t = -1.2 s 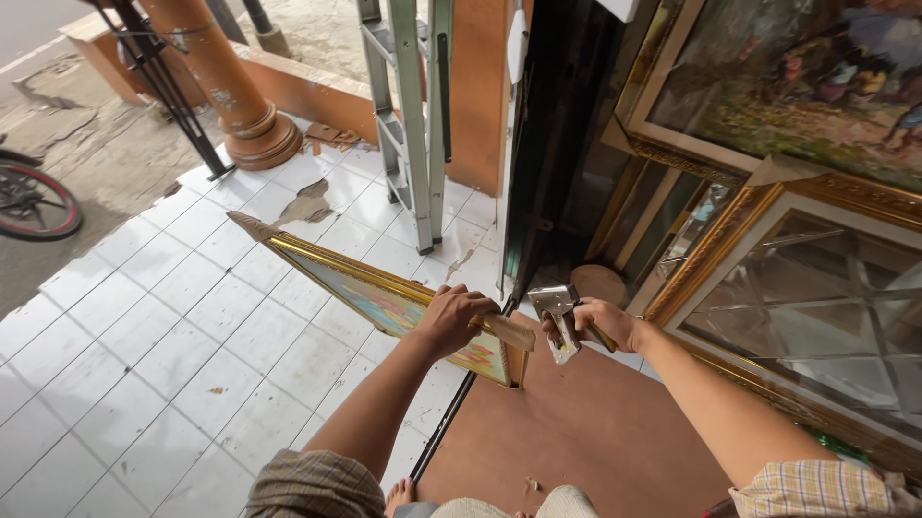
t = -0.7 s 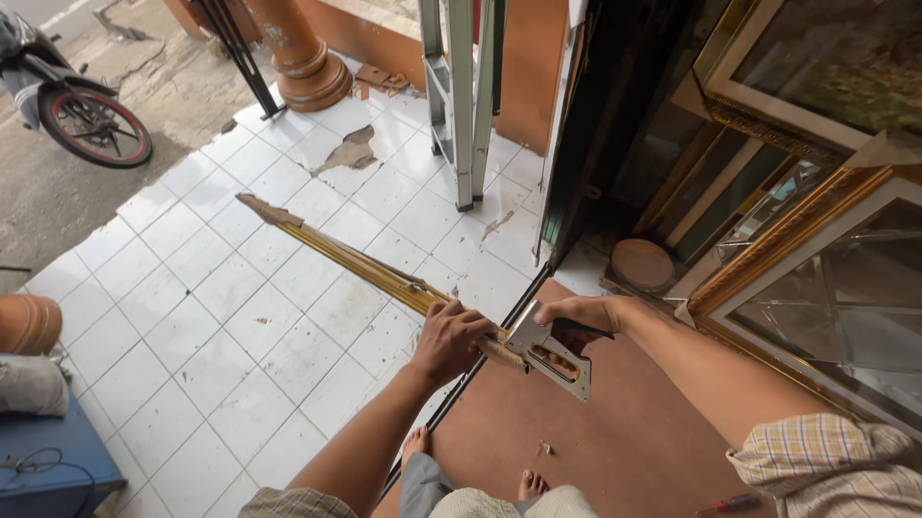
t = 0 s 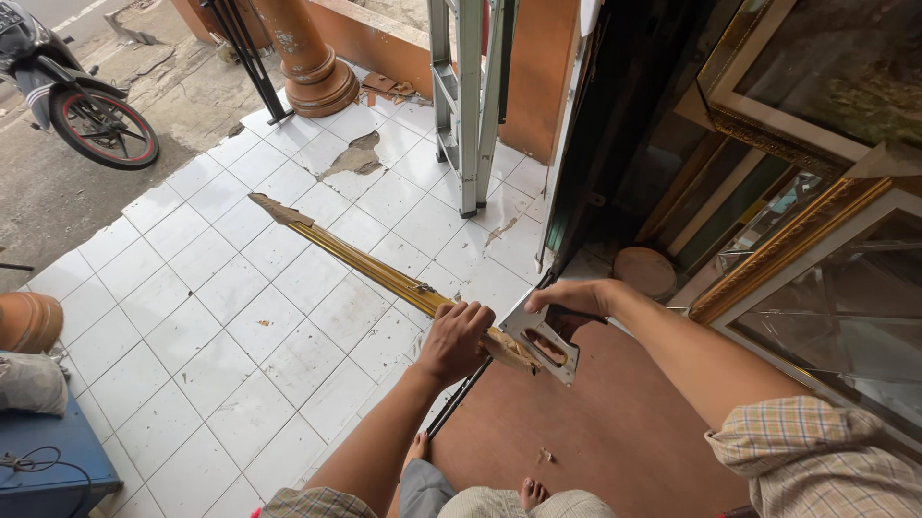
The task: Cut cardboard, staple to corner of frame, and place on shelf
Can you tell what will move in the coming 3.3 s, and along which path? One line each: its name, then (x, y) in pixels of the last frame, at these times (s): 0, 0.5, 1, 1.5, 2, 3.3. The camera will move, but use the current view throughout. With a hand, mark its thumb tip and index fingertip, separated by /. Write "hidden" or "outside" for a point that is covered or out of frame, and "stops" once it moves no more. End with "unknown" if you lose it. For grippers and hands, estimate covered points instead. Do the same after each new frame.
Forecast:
gold-framed flower painting: (389, 281) (403, 267) (436, 252) (501, 232) (694, 281) (842, 205)
metal staple gun: (540, 338) (551, 290) (537, 252) (666, 220) outside outside
left hand: (484, 356)/(489, 335) (501, 335)/(508, 306) (424, 232)/(431, 193) (511, 204)/(522, 184) (733, 244)/(748, 218) (877, 147)/(894, 124)
right hand: (526, 308)/(527, 321) (520, 311)/(530, 304) (528, 285)/(540, 257) (661, 256)/(666, 228) (917, 289)/outside outside

